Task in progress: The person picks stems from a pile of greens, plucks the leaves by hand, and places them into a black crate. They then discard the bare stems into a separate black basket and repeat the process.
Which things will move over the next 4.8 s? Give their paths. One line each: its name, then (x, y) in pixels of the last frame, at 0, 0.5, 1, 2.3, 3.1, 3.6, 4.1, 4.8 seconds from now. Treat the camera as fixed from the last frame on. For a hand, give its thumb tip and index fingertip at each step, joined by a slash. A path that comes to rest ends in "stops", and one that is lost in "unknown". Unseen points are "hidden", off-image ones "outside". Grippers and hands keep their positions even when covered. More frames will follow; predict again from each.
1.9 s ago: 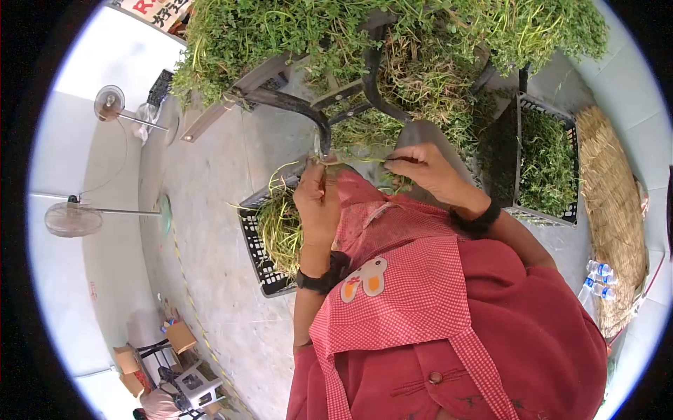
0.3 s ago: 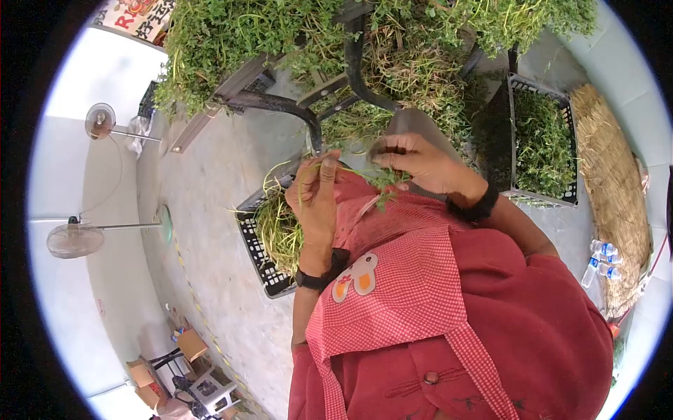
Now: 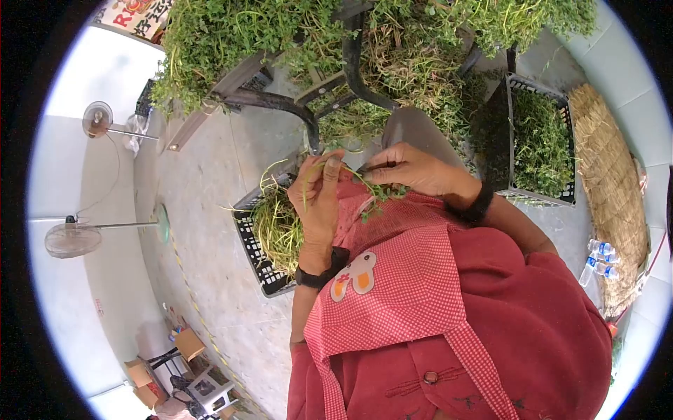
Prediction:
leafy green stem: (352, 173) (365, 177) (333, 168) hidden hidden hidden hidden hidden
leafy green stem: hidden hidden hidden outside outside (376, 2) (316, 85) (306, 107)
left hand: (337, 159)/(340, 152) (363, 171)/(364, 162) (335, 163)/(348, 156) (329, 187)/(325, 189) (333, 184)/(324, 187) (328, 173)/(325, 174) (313, 97)/(323, 90) (299, 108)/(308, 107)
right hand: (367, 178)/(365, 186) (367, 168)/(372, 169) (492, 94)/(496, 90) outside outside (405, 40)/(392, 24) (369, 125)/(348, 117) (342, 109)/(338, 104)

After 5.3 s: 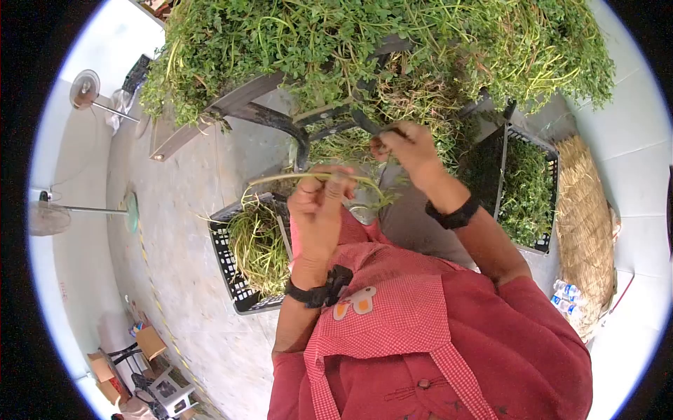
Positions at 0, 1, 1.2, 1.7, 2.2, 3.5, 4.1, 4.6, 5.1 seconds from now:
leafy green stem: (331, 175) (321, 171) (325, 172) (327, 179) (366, 184) hidden hidden hidden hidden
left hand: (340, 174)/(346, 173) (328, 171)/(341, 176) (331, 174)/(345, 177) (320, 171)/(333, 172) (377, 199)/(379, 194) (338, 232)/(303, 203) stops
right hand: (382, 137)/(379, 141) (378, 182)/(366, 170) (388, 153)/(387, 152) (372, 192)/(364, 198) (378, 178)/(375, 177) outside outside outside outside

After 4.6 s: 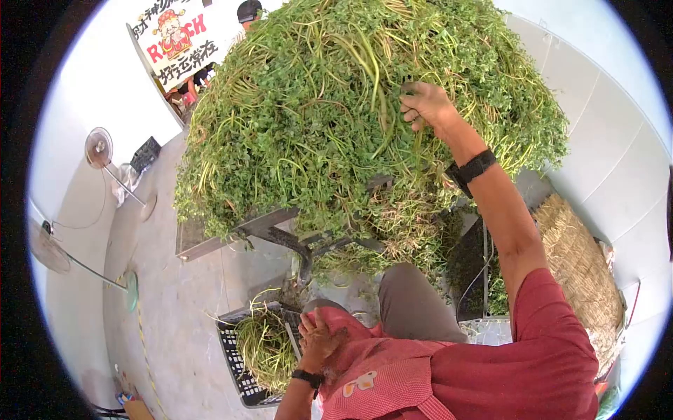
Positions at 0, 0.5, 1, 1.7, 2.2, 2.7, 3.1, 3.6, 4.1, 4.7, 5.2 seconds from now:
bunch of leafy green stems: hidden hidden hidden (352, 182) (338, 196) (311, 252) (325, 290) (346, 306) (351, 308) (357, 301) (350, 299)
left hand: (347, 334)/(314, 310) (347, 335)/(314, 309) (347, 334)/(316, 309) (344, 291)/(330, 271) (331, 198)/(341, 190) (263, 248)/(276, 247) (296, 284)/(309, 281) (327, 298)/(340, 294) (335, 299)/(345, 299) (348, 293)/(356, 291) (338, 292)/(348, 292)
right hand: (401, 97)/(404, 89) (393, 77)/(392, 81) (401, 162)/(391, 141) (371, 196)/(369, 185) (366, 197)/(354, 182) (401, 138)/(395, 124) (410, 148)/(398, 129) (416, 79)/(432, 93) (419, 85)/(419, 72) (429, 77)/(430, 79) (411, 98)/(424, 93)

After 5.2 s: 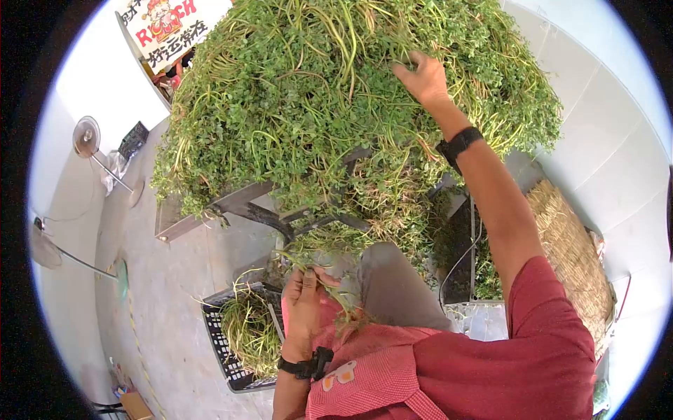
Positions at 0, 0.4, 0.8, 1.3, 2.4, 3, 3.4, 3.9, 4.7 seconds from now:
bunch of leafy green stems: (324, 277) (293, 252) (293, 284) (317, 298) (340, 306) (337, 301) (334, 296) (334, 293) (341, 297)
left hand: (312, 270)/(322, 270) (282, 243)/(289, 232) (280, 276)/(291, 271) (304, 289)/(314, 287) (328, 294)/(340, 300) (313, 285)/(321, 288) (324, 288)/(333, 290) (314, 283)/(324, 287) (329, 286)/(336, 290)
right hand: (392, 68)/(407, 64) (333, 192)/(327, 175) (331, 298)/(312, 265) (342, 296)/(335, 286) (357, 276)/(356, 268) (369, 297)/(353, 294) (360, 293)/(356, 291) (373, 289)/(366, 281) (373, 262)/(366, 264)

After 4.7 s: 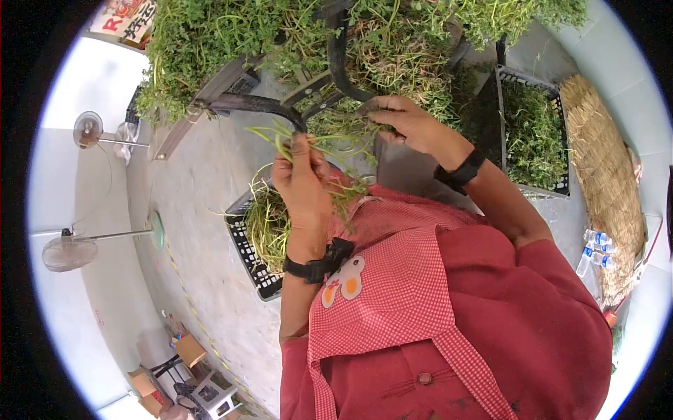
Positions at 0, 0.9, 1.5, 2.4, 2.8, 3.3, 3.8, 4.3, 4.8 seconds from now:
bunch of leafy green stems: (321, 150) (316, 160) (326, 163) (318, 169) (313, 172) (310, 172) (307, 166) (309, 170) (305, 165)
left hand: (304, 137)/(314, 143) (305, 147)/(317, 151) (280, 138)/(296, 140) (260, 136)/(271, 141) (252, 142)/(266, 148) (249, 149)/(263, 153) (258, 144)/(272, 151) (252, 148)/(263, 165) (259, 148)/(271, 155)
right hand: (368, 114)/(362, 118) (362, 135)/(365, 127) (358, 161)/(353, 165) (354, 136)/(353, 137) (347, 181)/(347, 161) (346, 186)/(351, 175) (361, 144)/(368, 140) (339, 201)/(336, 175) (346, 166)/(342, 173)

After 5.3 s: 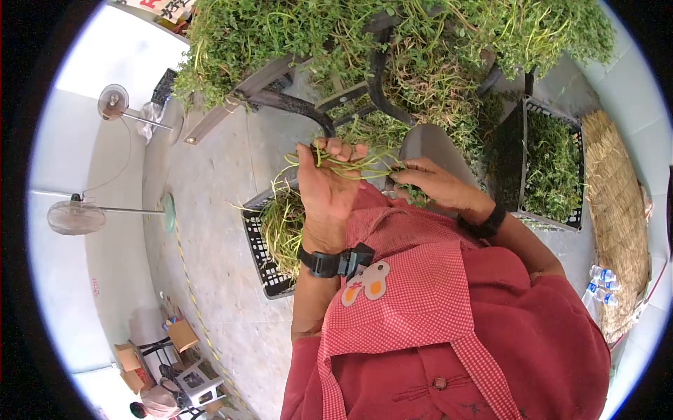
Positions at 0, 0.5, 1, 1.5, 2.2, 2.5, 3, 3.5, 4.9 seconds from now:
bunch of leafy green stems: (345, 165) (348, 181) (358, 176) (351, 174) (328, 175) (311, 188) (295, 196) (283, 206) hidden
left hand: (304, 142)/(321, 148) (299, 148)/(314, 166) (323, 141)/(337, 162) (320, 145)/(331, 165) (293, 143)/(307, 160) (284, 159)/(297, 166) (274, 169)/(303, 146) (258, 185)/(279, 161) (257, 217)/(252, 210)
right hand: (397, 179)/(395, 185) (395, 184)/(392, 191) (374, 185)/(381, 181) (377, 190)/(382, 187) (434, 158)/(424, 142) (532, 147)/(531, 125) (468, 145)/(467, 139) (418, 220)/(413, 212) (465, 106)/(475, 104)

